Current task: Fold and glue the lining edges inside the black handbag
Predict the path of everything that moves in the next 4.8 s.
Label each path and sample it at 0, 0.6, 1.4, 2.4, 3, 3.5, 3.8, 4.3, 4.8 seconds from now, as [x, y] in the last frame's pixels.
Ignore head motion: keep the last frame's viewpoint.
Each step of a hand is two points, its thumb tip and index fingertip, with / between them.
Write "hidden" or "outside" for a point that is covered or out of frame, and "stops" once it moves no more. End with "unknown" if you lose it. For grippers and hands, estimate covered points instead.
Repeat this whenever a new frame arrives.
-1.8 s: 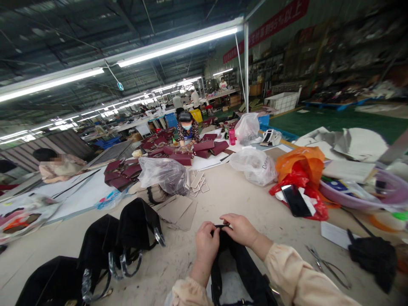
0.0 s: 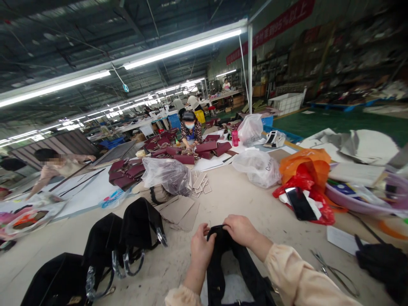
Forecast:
left hand: [213, 234]/[208, 226] [211, 231]/[210, 239] [210, 231]/[209, 237] [211, 229]/[209, 236] [210, 228]/[211, 232] [211, 228]/[211, 233] [211, 227]/[211, 234] [211, 231]/[208, 236] [211, 227]/[210, 233]

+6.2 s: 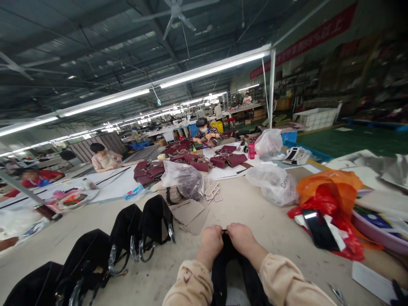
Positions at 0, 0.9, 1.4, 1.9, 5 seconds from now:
black handbag: [236, 275] [236, 275] [239, 279] [238, 293] [232, 267]
left hand: [221, 232]/[221, 235] [217, 235]/[215, 234] [219, 232]/[217, 237] [219, 232]/[217, 236] [216, 261]/[211, 274]
right hand: [229, 231]/[230, 234] [233, 233]/[238, 235] [236, 238]/[241, 238] [248, 250]/[251, 257] [247, 264]/[253, 277]

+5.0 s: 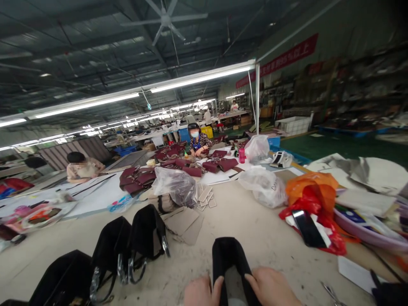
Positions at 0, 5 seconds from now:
black handbag: [233, 279] [223, 268]
right hand: [249, 273]/[255, 287] [258, 299]/[251, 279]

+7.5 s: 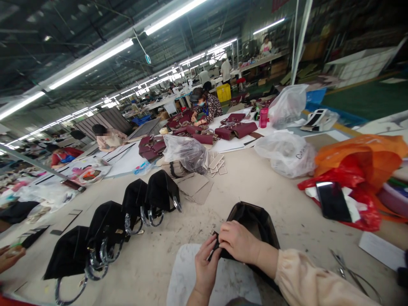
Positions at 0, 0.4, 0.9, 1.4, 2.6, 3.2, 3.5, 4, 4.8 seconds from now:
right hand: [221, 242]/[223, 245] [221, 245]/[218, 249] [221, 243]/[219, 245] [223, 243]/[219, 248] [222, 243]/[224, 247] [219, 241]/[222, 243] [219, 240]/[221, 243] [220, 238]/[222, 242] [225, 234]/[228, 237]

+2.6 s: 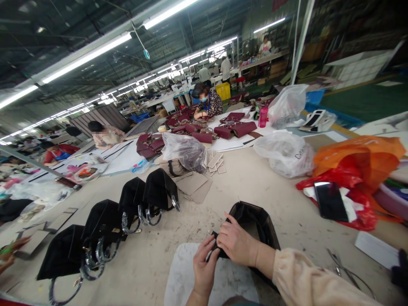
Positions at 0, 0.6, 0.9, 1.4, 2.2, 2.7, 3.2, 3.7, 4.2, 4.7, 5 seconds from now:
right hand: [221, 243]/[223, 247] [218, 241]/[221, 243] [218, 240]/[220, 243] [219, 238]/[221, 242] [224, 234]/[227, 237] [225, 233]/[226, 235] [229, 241]/[228, 243] [227, 241]/[225, 241] [224, 243]/[227, 243] [221, 232]/[225, 235] [221, 231]/[225, 235]

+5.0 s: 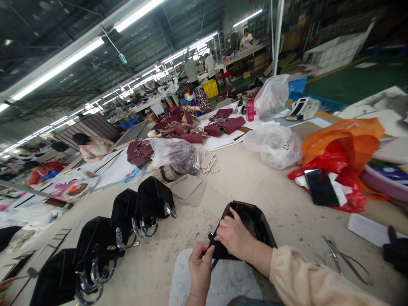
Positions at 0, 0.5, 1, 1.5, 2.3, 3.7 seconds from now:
left hand: [212, 247]/[212, 250] [213, 246]/[212, 247] [213, 241]/[215, 240] [213, 240]/[215, 241] [214, 239]/[214, 242] [210, 242]/[207, 236]
right hand: [216, 236]/[221, 239] [215, 236]/[220, 238] [217, 234]/[222, 235] [219, 229]/[223, 230] [219, 229]/[223, 230] [218, 226]/[220, 227]

